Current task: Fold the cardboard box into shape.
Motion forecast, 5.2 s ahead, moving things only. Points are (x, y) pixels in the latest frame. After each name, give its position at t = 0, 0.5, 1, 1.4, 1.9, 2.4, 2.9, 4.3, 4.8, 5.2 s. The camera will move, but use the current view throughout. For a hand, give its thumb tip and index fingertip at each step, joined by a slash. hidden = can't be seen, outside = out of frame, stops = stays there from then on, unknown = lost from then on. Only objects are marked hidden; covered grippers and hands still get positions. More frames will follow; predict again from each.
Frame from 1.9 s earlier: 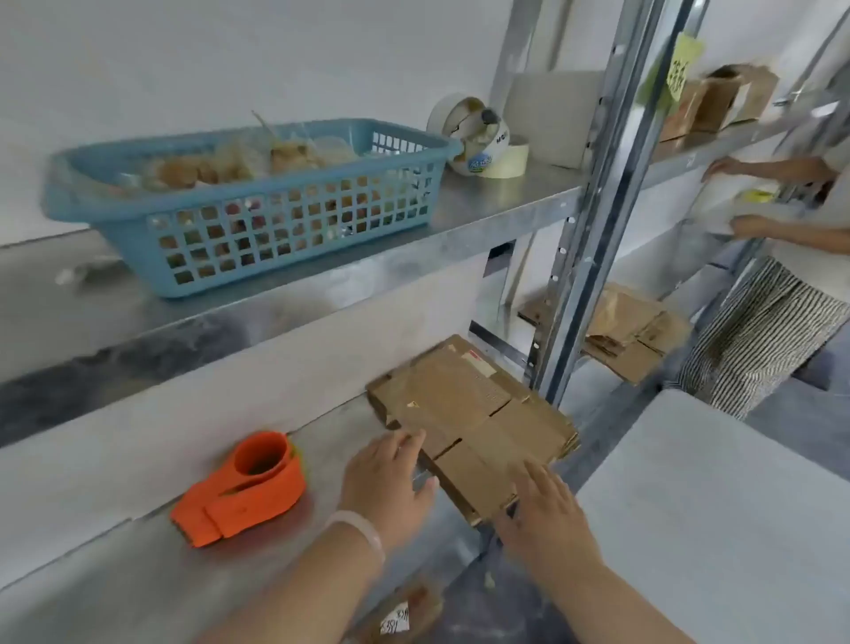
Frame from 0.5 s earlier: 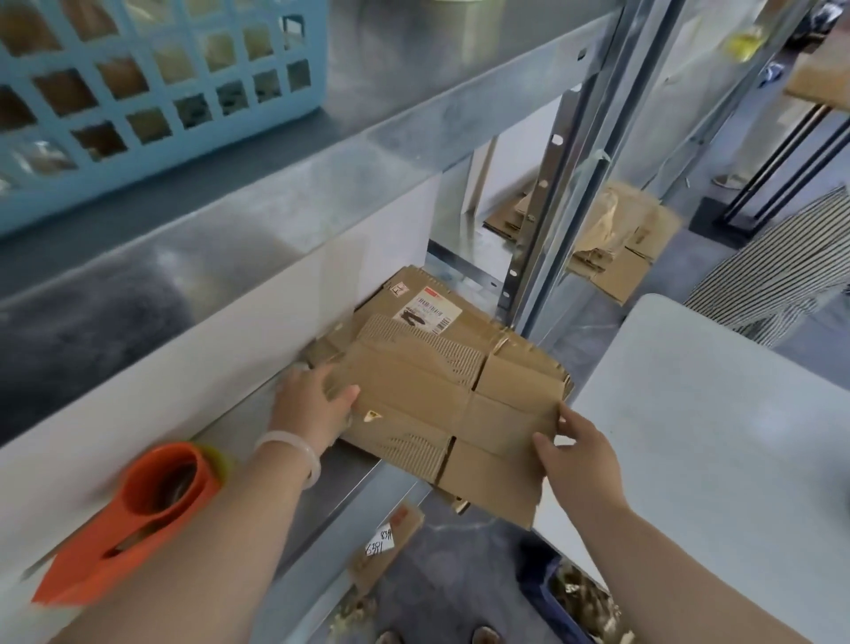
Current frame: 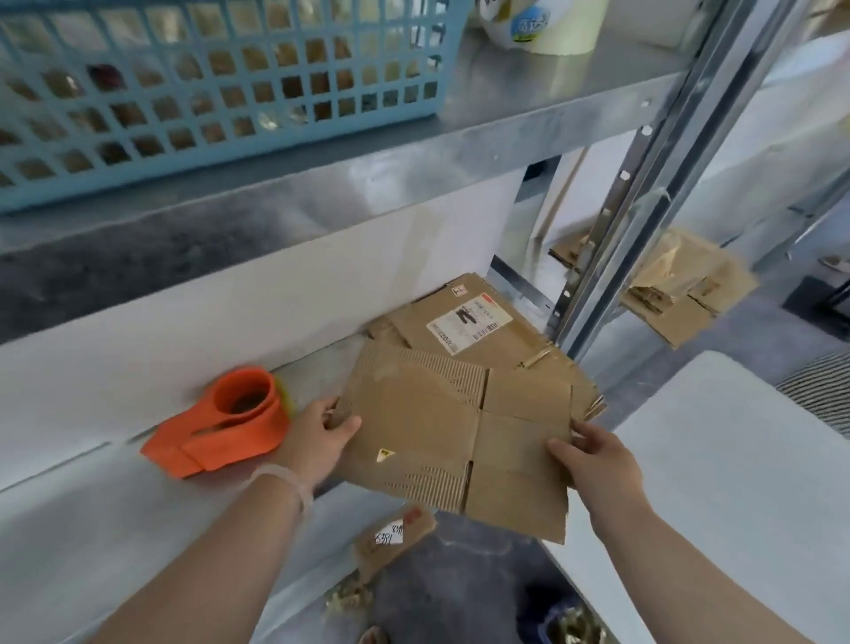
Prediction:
small brown cardboard box: (454, 438) (323, 560) outside outside outside outside outside outside outside outside
left hand: (360, 417)/(352, 401) (185, 620)/(168, 601) outside outside outside outside outside outside stops
right hand: (549, 441)/(566, 420) (423, 502)/(428, 470) (152, 554)/(147, 529) (47, 558)/(15, 539) outside outside outside outside outside outside

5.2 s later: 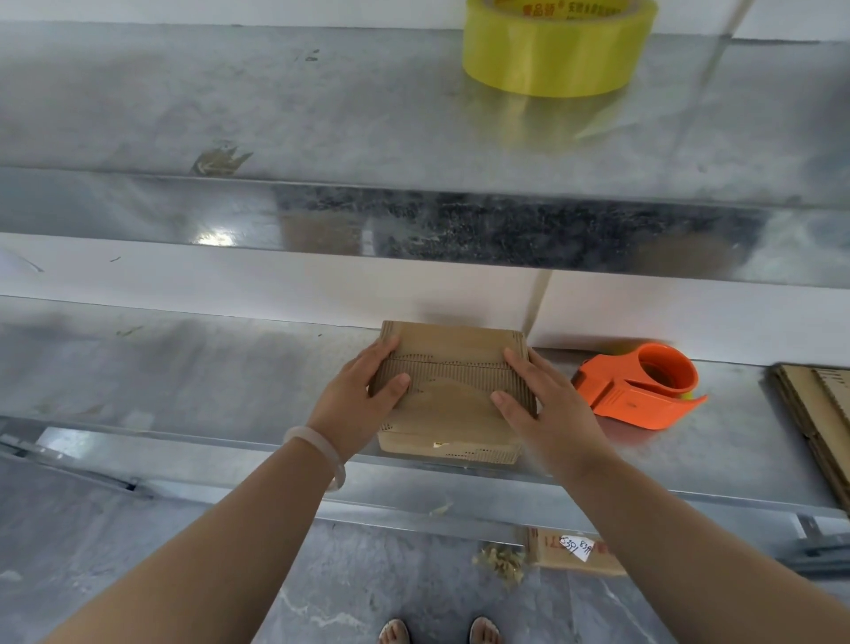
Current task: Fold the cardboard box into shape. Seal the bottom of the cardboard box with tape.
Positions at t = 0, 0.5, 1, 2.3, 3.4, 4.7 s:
small brown cardboard box: (450, 392) (444, 382) (446, 395) (455, 412) (454, 405) (444, 373)
left hand: (402, 372)/(395, 332) (396, 366)/(388, 326) (403, 376)/(397, 331) (415, 385)/(406, 350) (417, 402)/(414, 361) (689, 429)/(670, 385)
right hand: (496, 393)/(505, 347) (485, 380)/(496, 334) (490, 403)/(503, 355) (495, 396)/(501, 360) (510, 409)/(498, 359) outside

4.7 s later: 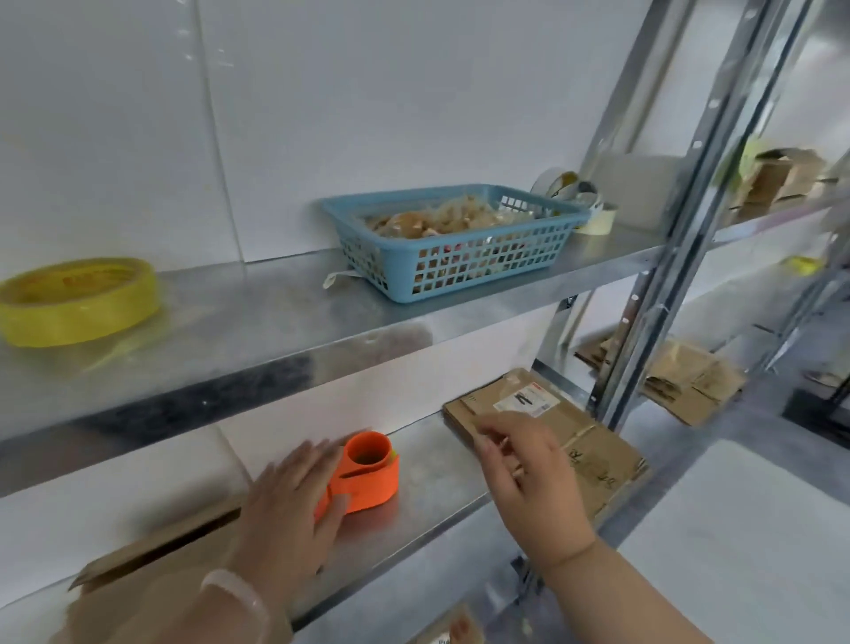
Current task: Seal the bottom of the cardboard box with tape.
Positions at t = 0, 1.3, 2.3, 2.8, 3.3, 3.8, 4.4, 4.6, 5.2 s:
small brown cardboard box: (153, 584) (153, 584) (153, 584) (153, 584) (153, 584) (153, 584) (153, 584) (153, 584) (200, 625)
strip of clear tape: hidden hidden (519, 435) (390, 596) (188, 556) (151, 540) (151, 558) (144, 547) (159, 568)
left hand: (343, 496)/(338, 468) (515, 372)/(515, 336) (483, 366)/(497, 378) (312, 468)/(317, 480) (64, 542)/(75, 551) outside/(21, 609) (19, 613)/(34, 610) (2, 610)/(21, 605) (32, 630)/(47, 624)
right hand: (481, 438)/(472, 419) (558, 309)/(549, 313) (504, 394)/(501, 405) (346, 522)/(320, 490) (270, 559)/(270, 563) (244, 489)/(244, 494) (241, 502)/(241, 510) (242, 491)/(240, 499) (252, 534)/(249, 538)

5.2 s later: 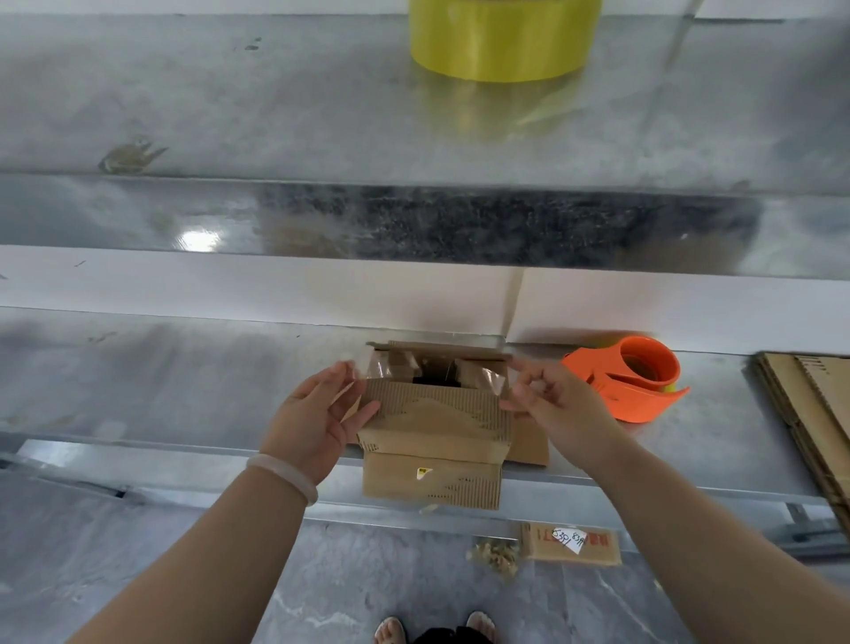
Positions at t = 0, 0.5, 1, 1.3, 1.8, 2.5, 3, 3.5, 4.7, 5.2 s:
small brown cardboard box: (436, 425) (434, 423) (436, 421) (434, 419) (436, 420) (449, 422) (452, 420) (452, 417) (434, 418) (435, 415)
strip of clear tape: (433, 372) (429, 377) (434, 388) (431, 387) (435, 388) (457, 392) (463, 401) (463, 405) hidden hidden
left hand: (346, 366)/(355, 368) (347, 362)/(356, 365) (353, 374)/(356, 382) (352, 380)/(360, 388) (363, 385)/(363, 395) (448, 419)/(431, 361) (448, 415)/(429, 360) (444, 413)/(428, 363) (392, 417)/(361, 371) (419, 436)/(422, 398)
right hand: (512, 388)/(512, 391) (508, 397)/(507, 402) (502, 388)/(510, 390) (500, 389)/(511, 392) (506, 385)/(509, 389) (505, 388)/(509, 395) (514, 396)/(513, 406) (503, 403)/(514, 419) (475, 436)/(497, 385) (463, 437)/(454, 398)

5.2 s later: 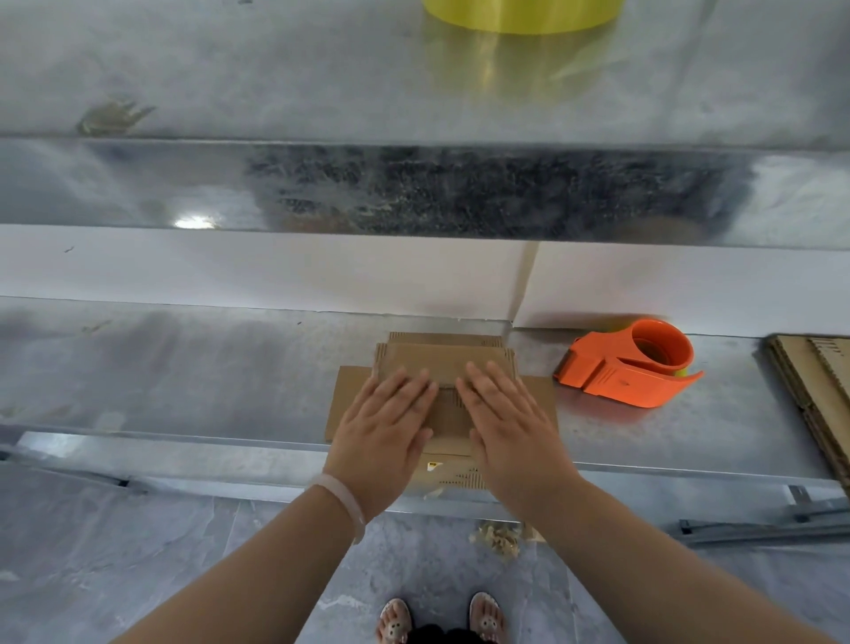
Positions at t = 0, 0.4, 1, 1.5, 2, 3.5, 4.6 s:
small brown cardboard box: (445, 402) (444, 405) (449, 407) (446, 409) (444, 412) (421, 405) (446, 381)
left hand: (427, 423)/(429, 384) (424, 445)/(413, 398) (414, 434)/(397, 388) (398, 416)/(382, 382) (389, 414)/(374, 370) (407, 427)/(375, 367) (452, 421)/(471, 394)
right hand: (473, 425)/(463, 384) (479, 440)/(474, 398) (497, 431)/(506, 393) (495, 433)/(510, 381) (498, 436)/(491, 406) (454, 447)/(468, 383) (635, 391)/(637, 357)

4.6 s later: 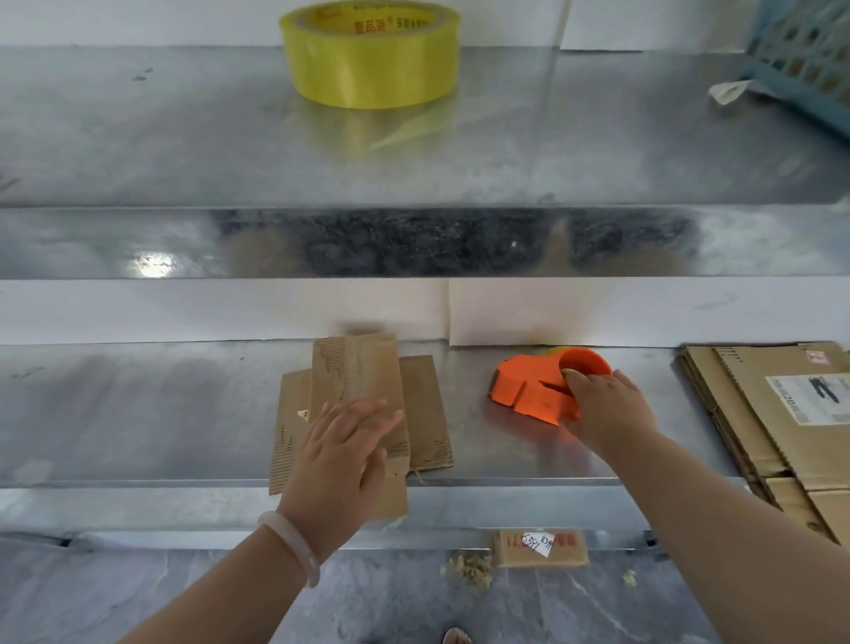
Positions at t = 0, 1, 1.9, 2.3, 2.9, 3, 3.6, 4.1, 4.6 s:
small brown cardboard box: (361, 405) (339, 423) stops
orange tape dispenser: (547, 385) (465, 467) (452, 473) (447, 468) (467, 449) (479, 446) (529, 423) (530, 421) (555, 417)
narrow yellow tape roll: (555, 352) (460, 407) (442, 417) (447, 530) (376, 441) (379, 438) (415, 421) (454, 419) (508, 438)
left hand: (376, 445)/(397, 417) (419, 418)/(437, 408) (395, 412)/(403, 414) (356, 403)/(364, 417) (368, 369)/(372, 390) (374, 366)/(379, 386) (408, 338)/(411, 352) (443, 351)/(449, 362) (501, 359)/(505, 374)
right hand: (560, 405)/(560, 373) (481, 516)/(501, 480) (463, 531)/(476, 477) (470, 512)/(471, 481) (481, 493)/(482, 461) (489, 489)/(493, 459) (543, 415)/(523, 420) (555, 394)/(548, 423) (563, 442)/(574, 425)

